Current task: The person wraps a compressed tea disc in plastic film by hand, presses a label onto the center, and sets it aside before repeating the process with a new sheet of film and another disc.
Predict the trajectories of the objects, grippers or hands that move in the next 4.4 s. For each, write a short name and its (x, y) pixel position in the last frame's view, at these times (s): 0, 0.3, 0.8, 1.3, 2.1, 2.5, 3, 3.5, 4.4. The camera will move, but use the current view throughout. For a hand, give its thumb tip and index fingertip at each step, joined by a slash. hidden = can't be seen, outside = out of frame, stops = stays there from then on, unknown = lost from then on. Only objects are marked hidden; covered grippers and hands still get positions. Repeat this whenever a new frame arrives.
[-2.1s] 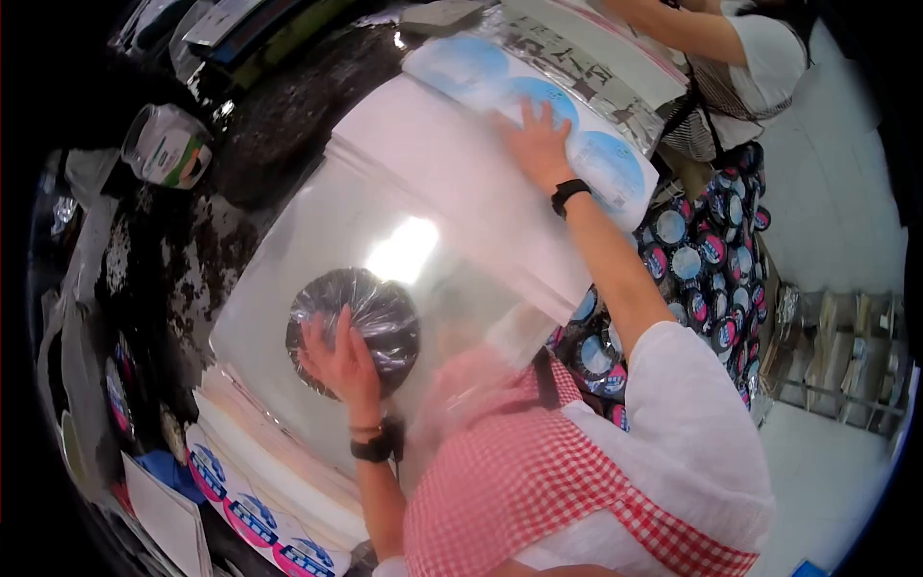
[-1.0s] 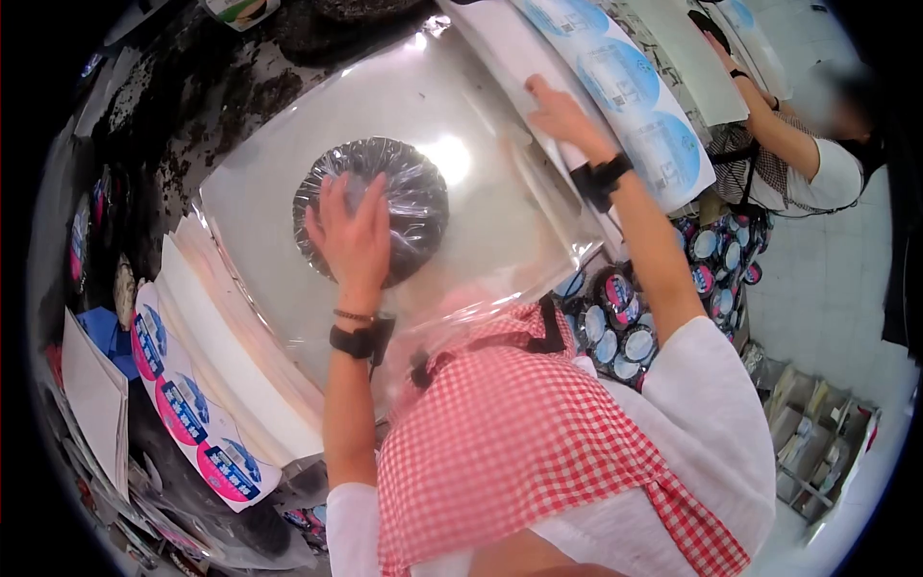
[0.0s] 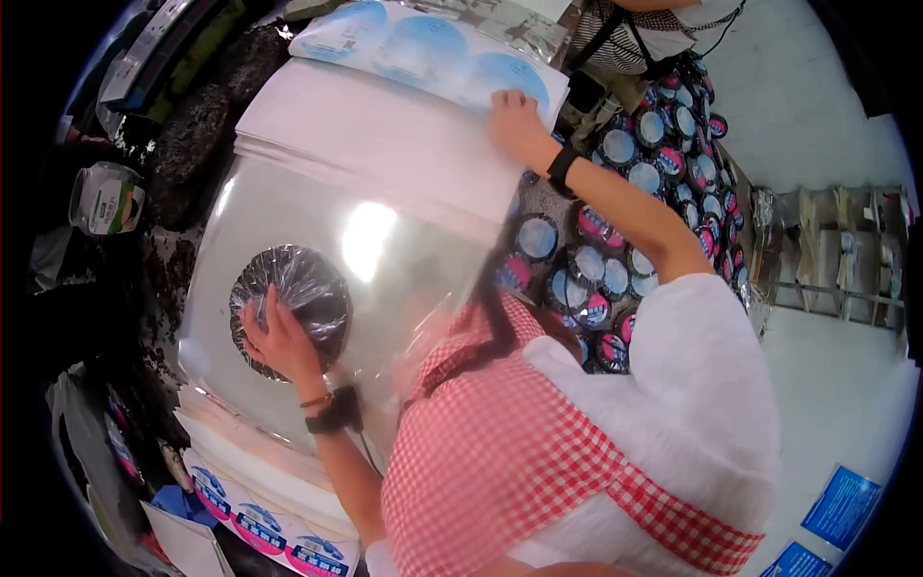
plastic-wrapped dark tea disc: (290, 312) (289, 312) (283, 317) (283, 319) (280, 326) (280, 327) (273, 333) stops
round light blue label: (506, 87) (511, 81) (436, 54) (259, 328) (264, 340) (270, 338) hidden hidden hidden
left hand: (281, 305)/(269, 287) (279, 306)/(268, 287) (278, 306)/(242, 302) (305, 312)/(273, 308) (239, 393)/(224, 375) (287, 360)/(258, 354) (308, 538)/(299, 543) (324, 536)/(317, 543) (324, 541)/(315, 546)
right hand: (501, 127)/(507, 122) (510, 118)/(510, 112) (440, 94)/(435, 67) (313, 312)/(285, 320) (268, 351)/(243, 334) (319, 286)/(302, 235) (327, 352)/(286, 343) (323, 345)/(281, 336) (321, 348)/(280, 338)

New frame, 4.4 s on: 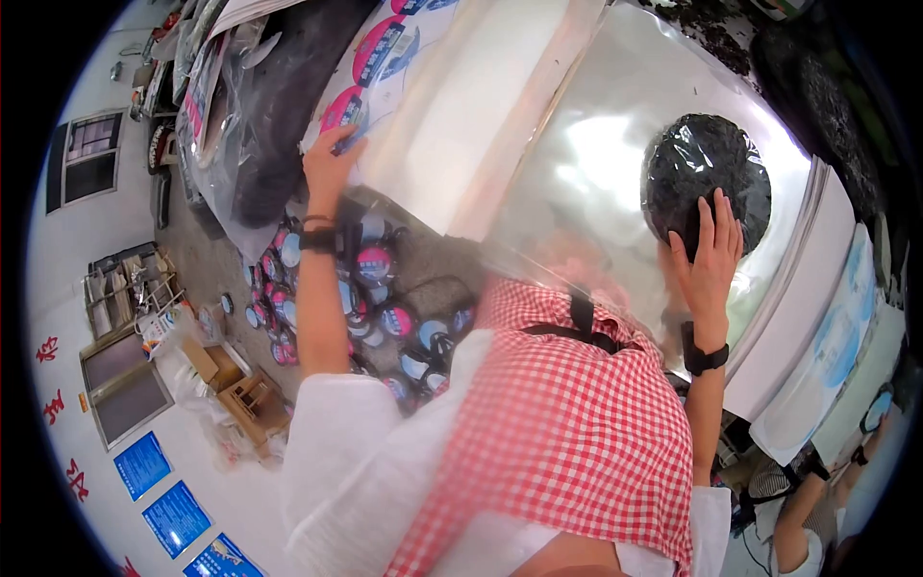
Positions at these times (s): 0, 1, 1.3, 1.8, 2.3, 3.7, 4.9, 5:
plastic-wrapped dark tea disc: (705, 188) (703, 186) (703, 185) (703, 184) (707, 187) (726, 200) hidden hidden
round pink and blue label: (345, 118) (342, 118) (342, 116) (340, 120) (181, 142) (731, 206) hidden hidden
left hand: (363, 142)/(353, 126) (360, 145)/(351, 135) (346, 138)/(344, 131) (358, 138)/(350, 131) (153, 161)/(164, 148) (697, 160)/(724, 143) (662, 254)/(702, 230) (651, 240)/(684, 210)

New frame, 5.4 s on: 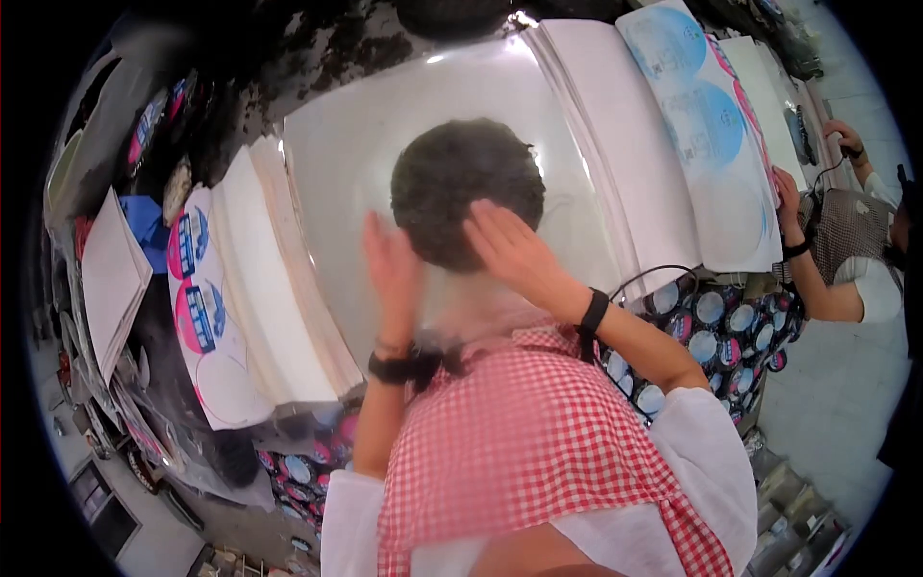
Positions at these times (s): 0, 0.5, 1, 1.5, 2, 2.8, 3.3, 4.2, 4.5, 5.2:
dark compressed tea disc: (467, 195) (444, 191) (432, 184) (447, 185) (442, 179) stops
left hand: (396, 237)/(368, 213) (413, 195)/(392, 178) (421, 342)/(417, 337) (430, 375)/(441, 347) (602, 414)/(634, 385) (710, 285)/(720, 270) (704, 167)/(711, 151) (716, 140)/(724, 125) (711, 124)/(720, 112) (710, 126)/(717, 109)
right hand: (493, 251)/(475, 220) (486, 179)/(509, 138) (468, 245)/(456, 213) (509, 255)/(542, 176) (662, 211)/(704, 174) (636, 200)/(674, 152) (711, 172)/(731, 150) (710, 62)/(709, 49) (684, 29)/(676, 12) (688, 25)/(687, 11)

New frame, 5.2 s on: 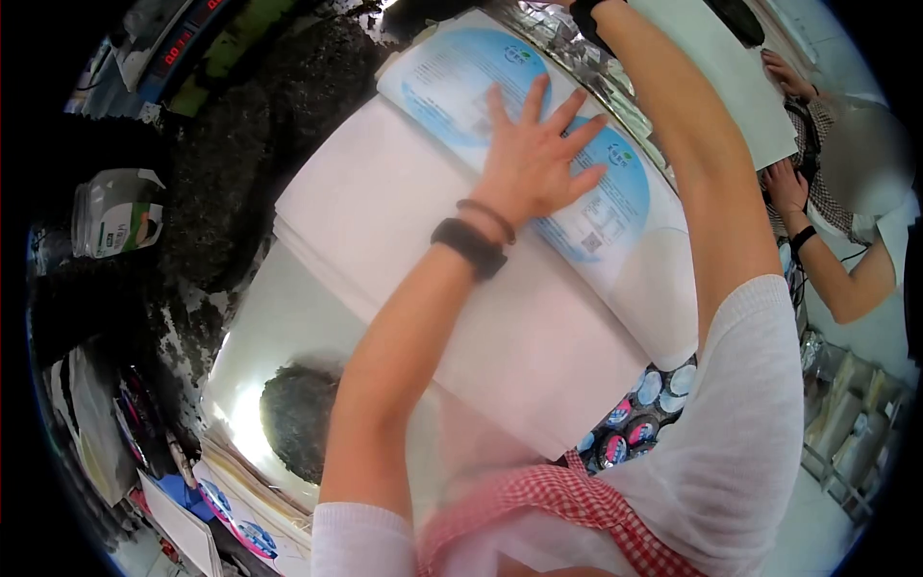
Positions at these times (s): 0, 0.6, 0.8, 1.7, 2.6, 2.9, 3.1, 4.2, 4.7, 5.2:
left hand: (599, 165)/(602, 119) (599, 168)/(602, 119) (587, 164)/(587, 120) outside/(345, 569) (357, 530)/(330, 521) (387, 528)/(375, 516) (406, 552)/(396, 540) (442, 526)/(439, 519) (429, 501)/(428, 496) (432, 548)/(432, 538)
right hand: outside (592, 42)/outside (604, 323)/(590, 265) (632, 575)/outside (488, 469)/(478, 458) (571, 462)/(570, 451) (563, 437)/(567, 423) (548, 398)/(549, 390) (498, 376)/(503, 367) (567, 472)/(561, 454)

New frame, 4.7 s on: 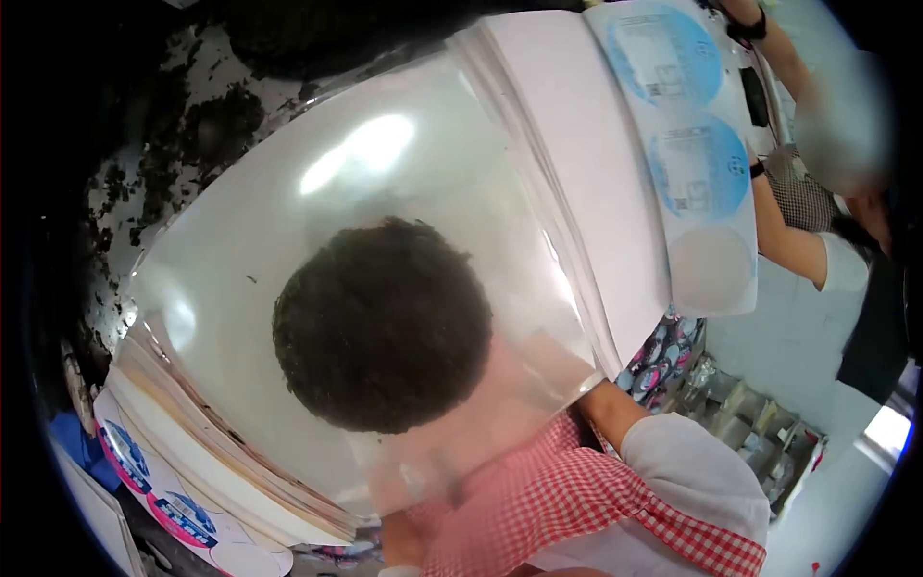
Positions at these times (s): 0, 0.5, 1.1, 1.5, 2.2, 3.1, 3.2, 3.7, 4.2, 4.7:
dark compressed tea disc: (382, 326) (382, 326) (382, 326) (388, 355) (385, 333) (400, 343) (402, 352) (393, 319) (385, 316) (382, 320)
clear plastic film sheet: (368, 296) (368, 296) (368, 296) (368, 296) (368, 307) (381, 312) (380, 319) (361, 270) (351, 253) (350, 253)
left hand: (379, 457)/(375, 451) (402, 513)/(398, 501) (388, 470)/(369, 448) (390, 480)/(370, 454) (398, 482)/(381, 462) (392, 497)/(383, 492) (371, 486)/(363, 480) (434, 381)/(387, 367) (412, 383)/(373, 372) (405, 391)/(383, 375)
right hand: (490, 313)/(490, 307) (573, 409)/(564, 392) (484, 343)/(497, 265) (451, 438)/(438, 390) (425, 426)/(394, 397) (450, 444)/(422, 423) (462, 453)/(448, 428) (569, 495)/(565, 491) (430, 382)/(432, 338) (435, 376)/(428, 364)

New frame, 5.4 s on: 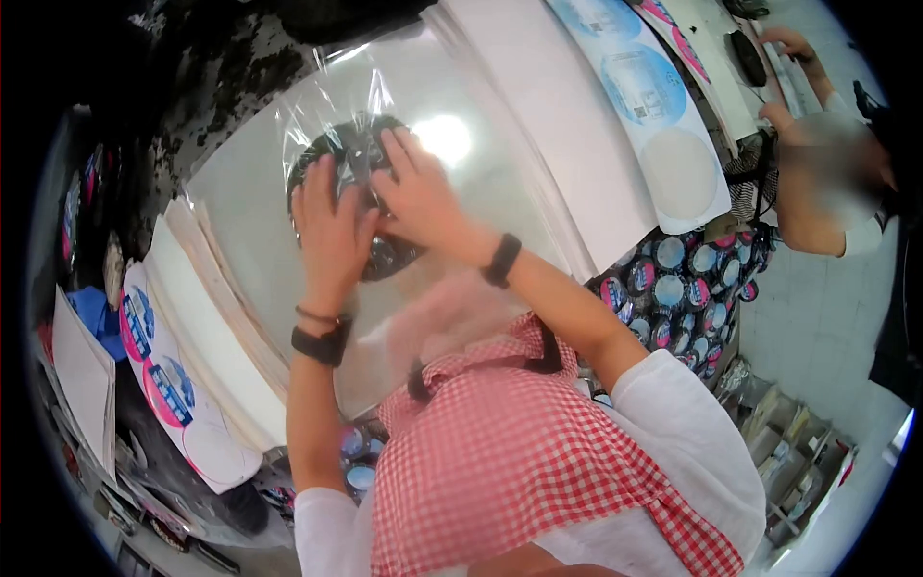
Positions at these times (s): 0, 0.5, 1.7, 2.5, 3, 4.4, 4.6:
dark compressed tea disc: (363, 196) (368, 216) (367, 208) (376, 209) (374, 208) (364, 215) (356, 214)
clear plastic film sheet: (361, 173) (367, 210) (368, 207) (380, 208) (377, 208) (364, 215) (355, 215)
round light blue label: (643, 87) (643, 87) (643, 87) (634, 86) (636, 83) (357, 210) (353, 214)
left hand: (371, 208)/(351, 182) (381, 228)/(349, 200) (391, 199)/(384, 174) (382, 193)/(381, 180) (384, 191)/(379, 173) (375, 211)/(341, 182) (305, 221)/(287, 189)
right hand: (375, 219)/(381, 176) (377, 222)/(363, 185) (386, 220)/(390, 162) (619, 105)/(625, 100) (620, 111)/(625, 105) (348, 198)/(342, 157) (335, 214)/(323, 170)

